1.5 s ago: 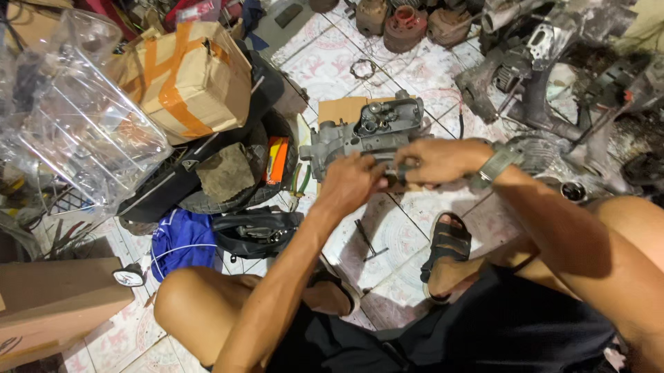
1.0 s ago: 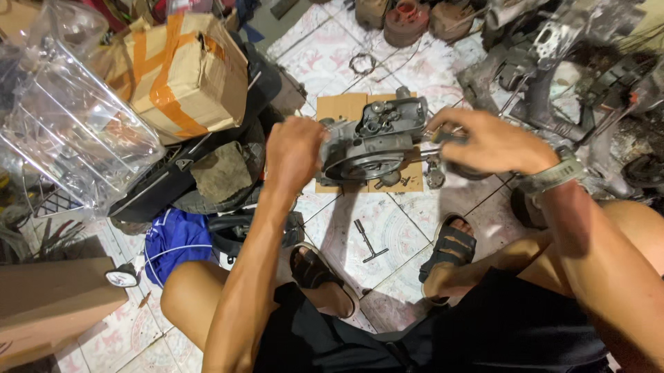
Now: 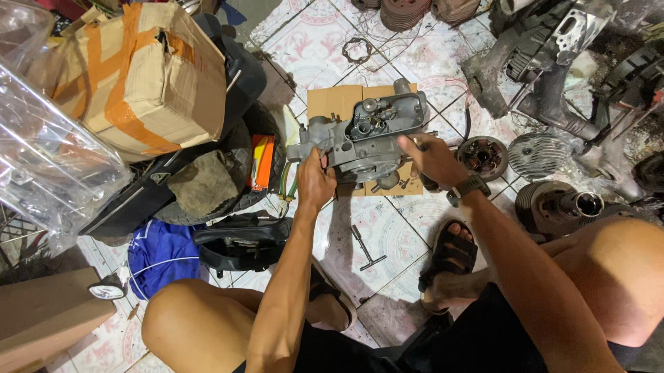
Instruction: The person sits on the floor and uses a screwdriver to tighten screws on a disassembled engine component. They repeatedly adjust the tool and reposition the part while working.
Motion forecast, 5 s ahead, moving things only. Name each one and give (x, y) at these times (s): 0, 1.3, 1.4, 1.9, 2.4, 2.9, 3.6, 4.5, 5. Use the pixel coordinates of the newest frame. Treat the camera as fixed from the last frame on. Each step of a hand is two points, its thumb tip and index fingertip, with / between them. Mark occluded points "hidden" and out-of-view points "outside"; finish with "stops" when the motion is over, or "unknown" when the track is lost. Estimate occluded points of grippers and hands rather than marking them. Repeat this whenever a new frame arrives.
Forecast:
screwdriver with black and orange handle: hidden (403, 203) (397, 210) (383, 210) (383, 216) (392, 231) (397, 202) (367, 215) (366, 219)
left hand: (329, 168)/(322, 166) (317, 154)/(308, 150) (319, 158)/(310, 155) (321, 159)/(311, 157) (320, 167)/(311, 162) (333, 175)/(316, 159) (360, 208)/(369, 203) (301, 178)/(307, 175) (311, 184)/(322, 182)
right hand: (401, 141)/(405, 143) (404, 162)/(403, 179) (400, 178)/(400, 182) (375, 183)/(380, 181) (374, 190)/(379, 188) (377, 222)/(384, 217) (396, 216)/(389, 185) (371, 228)/(360, 205) (371, 227)/(359, 207)

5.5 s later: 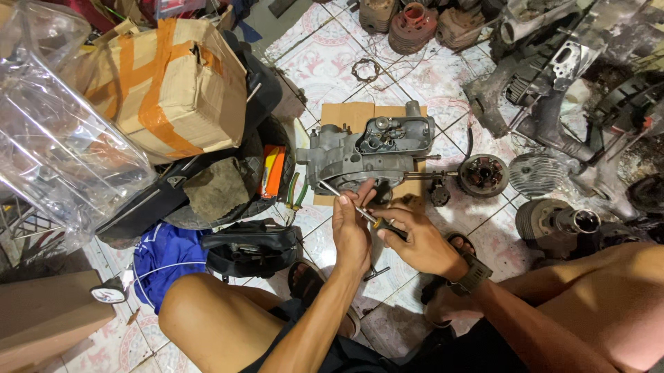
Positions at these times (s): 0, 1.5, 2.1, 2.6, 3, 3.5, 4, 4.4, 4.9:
screwdriver with black and orange handle: (380, 223) (444, 84) (426, 90) (422, 92) (426, 94) (412, 96) (415, 76) (424, 84) (413, 79)
left hand: (343, 196)/(357, 197) (366, 122)/(376, 116) (379, 140)/(387, 130) (377, 143)/(388, 131) stops
right hand: (382, 231)/(370, 210) (426, 102)/(436, 87) (408, 103)/(419, 96) (405, 108)/(416, 102) (412, 107)/(423, 102) (398, 111)/(411, 99) (396, 96)/(408, 84) (406, 99)/(418, 90) (401, 95)/(414, 87)

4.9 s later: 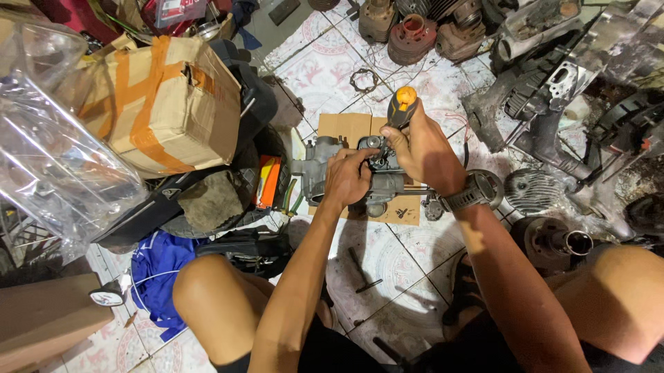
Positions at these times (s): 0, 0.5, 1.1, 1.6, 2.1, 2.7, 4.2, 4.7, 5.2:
screwdriver with black and orange handle: (400, 111) (419, 127) (408, 114) (410, 118) (416, 121) (420, 110) (399, 121) (399, 124) (414, 117)
left hand: (365, 166)/(378, 152) (365, 166)/(374, 156) (364, 165)/(380, 152) (364, 166)/(379, 152) (364, 167)/(377, 152) (364, 164)/(378, 152) (384, 154)/(388, 150) (383, 155)/(387, 152) (372, 149)/(382, 141)
right hand: (388, 126)/(402, 118) (404, 143)/(415, 135) (391, 128)/(405, 117) (393, 133)/(407, 125) (397, 141)/(414, 129) (399, 129)/(414, 122) (386, 151)/(392, 129) (383, 144)/(389, 140) (389, 143)/(393, 133)

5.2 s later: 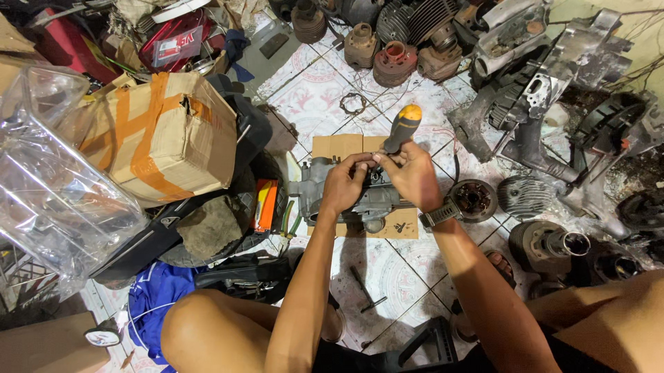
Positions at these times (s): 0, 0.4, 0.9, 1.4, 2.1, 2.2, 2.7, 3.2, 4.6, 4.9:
left hand: (364, 165)/(373, 157) (357, 167)/(367, 158) (366, 171)/(374, 160) (373, 170)/(378, 163) (367, 177)/(375, 163) (370, 180)/(374, 169) stops

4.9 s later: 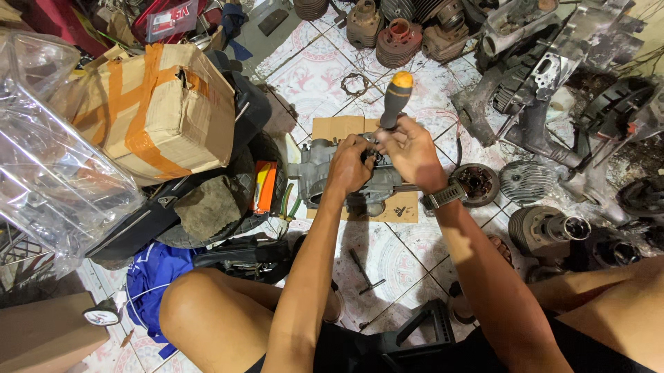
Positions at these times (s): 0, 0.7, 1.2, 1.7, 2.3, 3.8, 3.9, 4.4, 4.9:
screwdriver with black and orange handle: (395, 104) (394, 111) (403, 107) (398, 106) (424, 102) (402, 110) (402, 111) (399, 111) (393, 112)
right hand: (380, 134)/(379, 126) (383, 134)/(383, 129) (385, 131)/(380, 129) (387, 133)/(382, 129) (404, 129)/(394, 126) (380, 134)/(381, 130) (382, 134)/(380, 131) (382, 133)/(387, 123) (380, 135)/(381, 130)

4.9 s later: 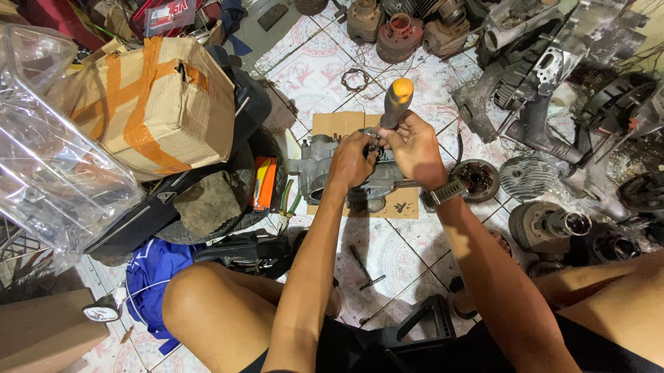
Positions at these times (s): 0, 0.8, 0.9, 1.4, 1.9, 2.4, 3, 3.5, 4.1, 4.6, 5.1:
screwdriver with black and orange handle: (395, 106) (495, 51) (518, 49) (535, 81) (534, 82) (499, 93) (436, 68) (411, 85) (410, 86) (405, 86) (403, 91)
left hand: (374, 154)/(377, 144) (429, 159)/(429, 155) (450, 180)/(453, 173) (397, 201)/(405, 207) (398, 206)/(400, 209) (416, 223)/(411, 217) (353, 130)/(360, 125) (371, 152)/(374, 139) (372, 150)/(374, 140) (373, 152)/(374, 141) (377, 143)/(377, 134)
right hand: (382, 129)/(383, 124) (469, 85)/(457, 77) (493, 87)/(475, 79) (510, 123)/(497, 125) (505, 122)/(495, 128) (478, 135)/(470, 131) (411, 105)/(405, 99) (391, 113)/(388, 106) (388, 115)/(389, 112) (384, 115)/(389, 112) (380, 116)/(386, 114)

